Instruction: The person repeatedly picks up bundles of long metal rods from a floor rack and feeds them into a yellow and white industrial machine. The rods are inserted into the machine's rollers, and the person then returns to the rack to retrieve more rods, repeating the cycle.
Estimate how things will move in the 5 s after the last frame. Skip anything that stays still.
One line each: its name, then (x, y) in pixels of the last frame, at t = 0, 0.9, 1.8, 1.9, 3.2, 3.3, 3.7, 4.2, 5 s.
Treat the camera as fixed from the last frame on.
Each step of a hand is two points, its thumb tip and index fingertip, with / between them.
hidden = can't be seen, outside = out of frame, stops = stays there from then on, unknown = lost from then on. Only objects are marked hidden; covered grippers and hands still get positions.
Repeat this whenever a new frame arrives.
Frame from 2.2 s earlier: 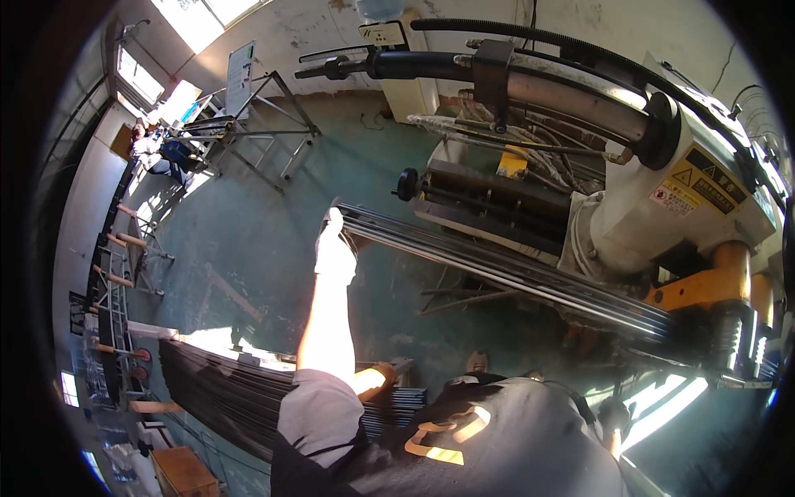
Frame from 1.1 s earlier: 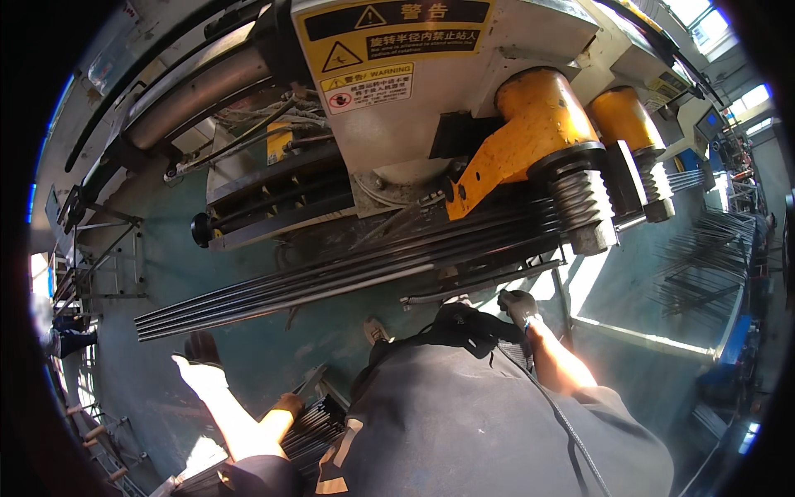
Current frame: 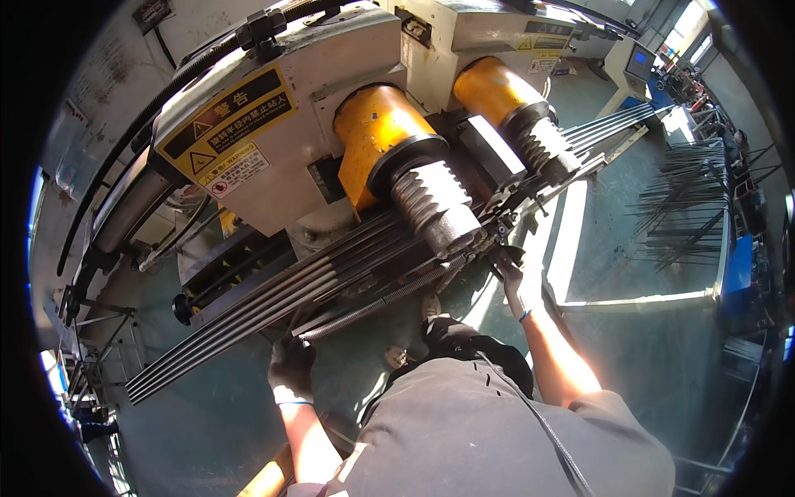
bundle of long dark metal rods: (416, 226) (481, 193) (480, 197) (479, 199) (472, 199) (476, 196) (474, 198) (470, 198) (481, 203)
left hand: (303, 351)/(304, 341) (104, 334)/(113, 310) outside outside outside outside outside outside outside
right hand: (499, 256)/(499, 248) (496, 177)/(480, 177) (481, 179)/(487, 153) (486, 185)/(484, 154) (486, 172)/(476, 154) (493, 166)/(483, 153) (482, 177)/(475, 167) (482, 178)/(470, 180) (473, 186)/(463, 190)

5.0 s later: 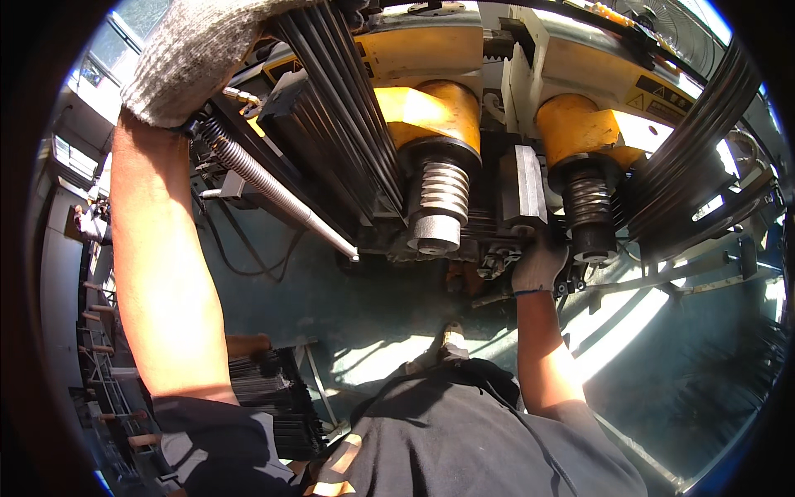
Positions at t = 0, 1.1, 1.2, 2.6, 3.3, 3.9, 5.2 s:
bundle of long dark metal rods: (487, 229) outside outside hidden hidden hidden hidden
bundle of long dark metal rods: hidden hidden hidden hidden hidden (225, 415) (277, 432)
left hand: outside outside outside outside (234, 496)/(232, 494) (229, 492)/(227, 491) (227, 425)/(228, 425)
right hand: (534, 225)/(522, 222) (284, 445)/(273, 424) (280, 458)/(268, 439) (320, 485)/(304, 472) (295, 426)/(284, 405) (294, 424)/(296, 417) (489, 401)/(488, 398)

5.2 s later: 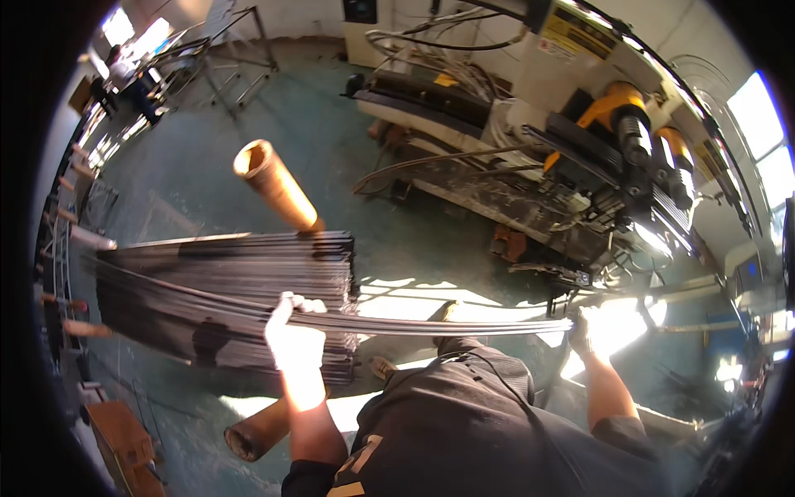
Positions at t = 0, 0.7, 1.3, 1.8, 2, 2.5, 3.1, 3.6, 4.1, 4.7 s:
bundle of long dark metal rods: (354, 324) (556, 170) (595, 157) (594, 161) (600, 163) (591, 166) (590, 149) (579, 149) (581, 134) (602, 162)
left hand: (287, 297)/(290, 298) (387, 58)/(400, 51) (455, 77)/(458, 81) (424, 68)/(436, 74) (435, 73)/(445, 83) (441, 79)/(441, 91) (475, 90)/(482, 95) (321, 56)/(330, 54) (312, 49)/(317, 50) (293, 71)/(306, 77)
right hand: (576, 321)/(577, 317) (641, 240)/(638, 236) (658, 191)/(648, 187) (648, 196)/(643, 190) (655, 193)/(645, 189) (634, 243)/(627, 241) (605, 242)/(594, 242) (556, 263)/(548, 267) (551, 285)/(545, 293) (553, 260)/(546, 270)

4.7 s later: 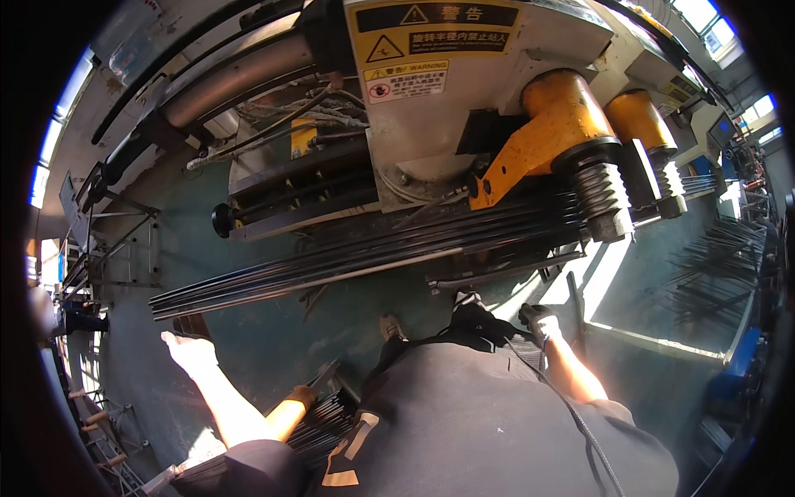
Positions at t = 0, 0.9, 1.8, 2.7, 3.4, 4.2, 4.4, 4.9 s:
bundle of long dark metal rods: (547, 221) (547, 221) (596, 195) (632, 214) (615, 212) (620, 210) (619, 209) (616, 204)
left hand: (163, 335)/(174, 315) (349, 301)/(352, 288) (238, 284)/(247, 296) outside outside (674, 9)/outside (686, 26)/outside (710, 26)/outside
right hand: (524, 305)/(521, 315) (539, 279)/(538, 287) (622, 188)/(610, 186) (618, 182)/(618, 171) (608, 184)/(609, 164) (607, 186)/(615, 166) (607, 186)/(615, 166) (598, 182)/(593, 176)

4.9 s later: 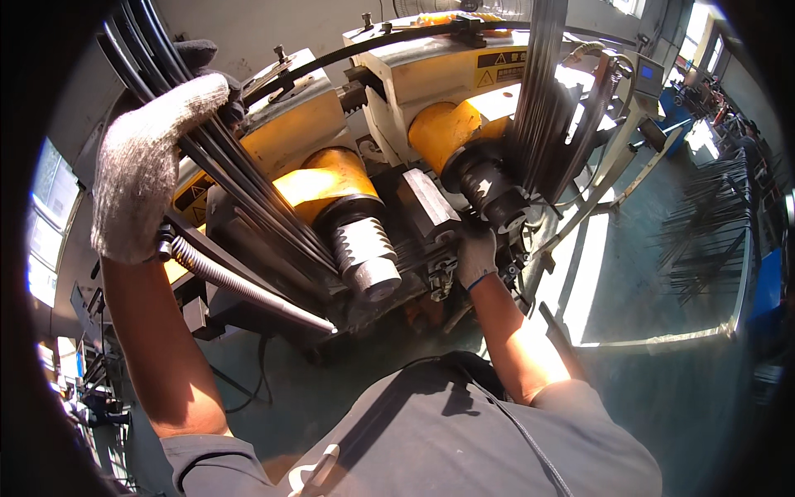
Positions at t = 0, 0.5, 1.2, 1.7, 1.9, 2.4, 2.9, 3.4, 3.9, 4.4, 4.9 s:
bundle of long dark metal rods: (420, 246) (413, 254) (412, 260) (449, 295) (433, 336) outside hidden hidden hidden hidden hidden
left hand: (188, 108)/(210, 88) (167, 116)/(195, 110) (164, 124)/(185, 119) (145, 368)/(132, 325) outside unknown
right hand: (453, 220)/(448, 215) (455, 228)/(447, 214) (457, 233)/(443, 232) (505, 251)/(490, 247) (472, 277)/(459, 270) outside unknown

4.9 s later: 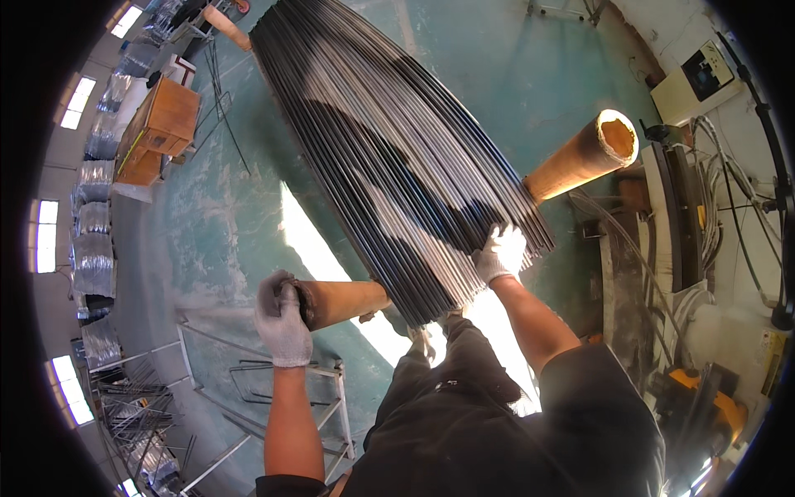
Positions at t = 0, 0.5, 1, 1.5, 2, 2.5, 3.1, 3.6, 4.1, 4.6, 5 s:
bundle of long dark metal rods: hidden hidden hidden hidden (395, 137) (397, 143) (468, 288) (597, 391) (679, 438) (695, 429) (693, 424)
left hand: (288, 288)/(286, 277) (289, 286)/(288, 276) (291, 290)/(289, 280) (292, 301)/(291, 291) (292, 340)/(283, 329) (366, 374)/(365, 374) (448, 267)/(457, 274) (630, 295)/(635, 304) (750, 347)/(751, 348) (747, 222)/(748, 235) (735, 224)/(732, 234)
right hand: (477, 254)/(503, 223) (476, 252)/(502, 233) (484, 246)/(503, 232) (474, 254)/(494, 244) (471, 260)/(484, 247) (467, 264)/(480, 263) (522, 459)/(530, 458) (578, 492)/(580, 489) (633, 486)/(638, 481) (666, 474)/(669, 477) (666, 479)/(671, 470)

